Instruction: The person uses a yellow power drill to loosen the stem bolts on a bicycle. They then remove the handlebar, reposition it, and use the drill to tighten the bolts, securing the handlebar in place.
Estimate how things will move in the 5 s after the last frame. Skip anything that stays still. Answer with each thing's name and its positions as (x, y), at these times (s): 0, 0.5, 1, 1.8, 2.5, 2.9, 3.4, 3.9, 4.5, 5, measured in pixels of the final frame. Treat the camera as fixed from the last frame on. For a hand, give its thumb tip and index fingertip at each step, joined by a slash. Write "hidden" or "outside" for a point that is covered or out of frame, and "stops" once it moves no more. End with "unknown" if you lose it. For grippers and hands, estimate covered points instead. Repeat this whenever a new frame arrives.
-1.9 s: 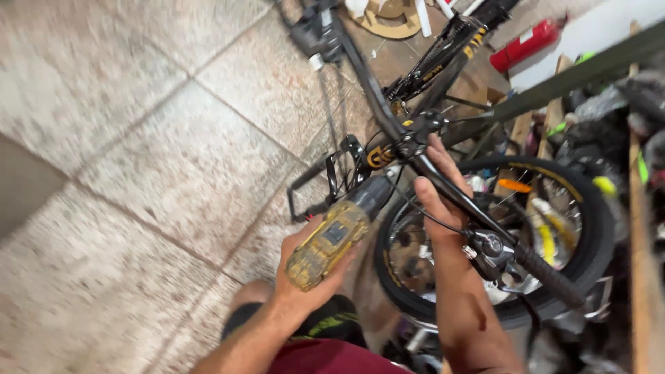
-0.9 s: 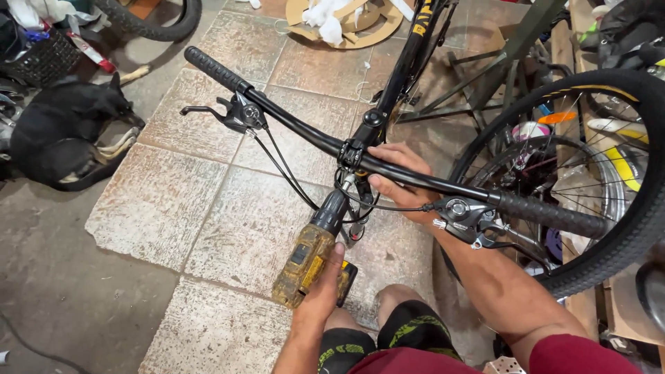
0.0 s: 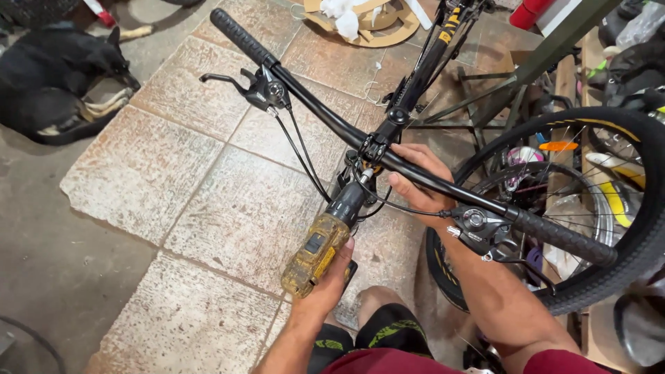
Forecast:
yellow power drill: (323, 244) (335, 241) (336, 244) (336, 241) (345, 245) (328, 245) (315, 257) (304, 258) (302, 249) (298, 255)
black bicycle handlebar: (374, 150) (372, 149) (382, 149) (390, 146) (381, 149) (376, 151) stops
left hand: (352, 244)/(344, 235) (352, 250)/(339, 230) (352, 253)/(340, 242) (359, 254)/(327, 229) (361, 256)/(346, 246) (348, 248)/(339, 236) (346, 263)/(339, 253) (336, 251)/(328, 258) (336, 239)/(324, 252) (333, 250)/(315, 278)
right hand: (390, 177)/(394, 147) (393, 173)/(396, 143) (409, 170)/(413, 146) (418, 163)/(420, 141) (410, 167)/(413, 143) (403, 169)/(407, 144) (386, 180)/(389, 159) (394, 188)/(409, 144) (377, 168)/(381, 130) (378, 167)/(383, 130)

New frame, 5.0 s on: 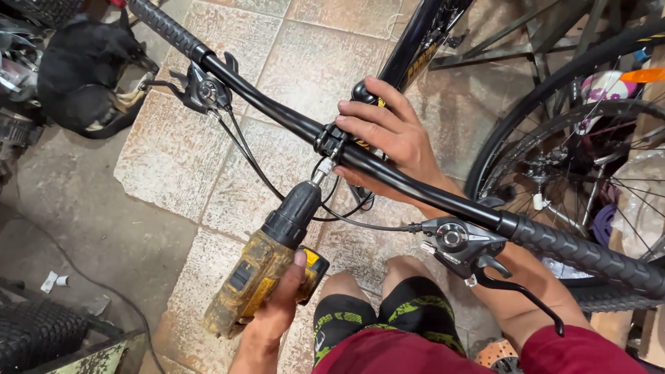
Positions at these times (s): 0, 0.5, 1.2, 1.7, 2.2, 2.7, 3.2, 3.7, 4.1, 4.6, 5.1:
yellow power drill: (264, 266) (264, 257) (251, 257) (250, 251) (254, 253) (252, 251) (253, 249) (246, 255) (253, 259) (276, 250) (281, 258)
left hand: (302, 258)/(285, 288) (301, 255)/(296, 263) (288, 252)/(290, 238) (286, 246)/(295, 234) (292, 246)/(290, 244) (291, 243)/(294, 264) (293, 250)/(279, 248) (245, 231)/(239, 207) (260, 265)/(255, 257) (304, 251)/(298, 247) (302, 260)/(292, 251)
right hand: (335, 168)/(337, 120) (335, 170)/(337, 122) (333, 171)/(339, 122) (333, 172)/(337, 121) (332, 172)/(340, 122) (330, 171)/(337, 123) (331, 174)/(338, 124) stops

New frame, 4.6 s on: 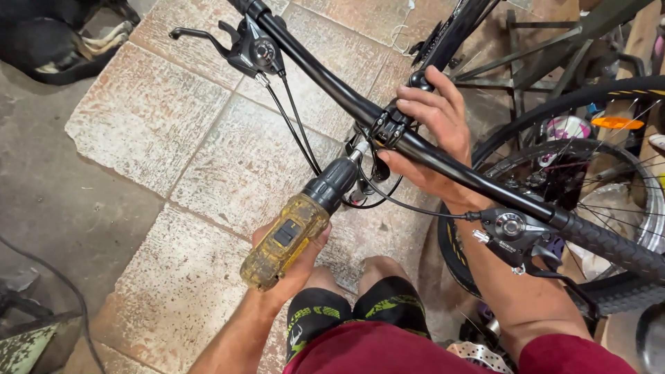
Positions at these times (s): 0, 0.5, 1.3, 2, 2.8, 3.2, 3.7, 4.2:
yellow power drill: (297, 229) (307, 236) (304, 230) (298, 238) (313, 246) (312, 249) (301, 243) (295, 267)
black bicycle handlebar: (389, 127) (389, 128) (391, 127) (393, 126) (397, 126) (396, 126) (399, 126) (407, 126)
left hand: (328, 232)/(321, 228) (330, 240)/(319, 230) (327, 227)/(319, 226) (326, 232)/(329, 236) (343, 243)/(342, 223) (340, 252)/(324, 240) (307, 216)/(311, 187) (302, 281)/(295, 212)
right hand: (381, 157)/(400, 108) (381, 156)/(400, 107) (382, 157)/(401, 108) (386, 158)/(401, 108) (393, 155)/(403, 107) (395, 157)/(404, 108) (396, 157)/(407, 108) (406, 161)/(414, 106)

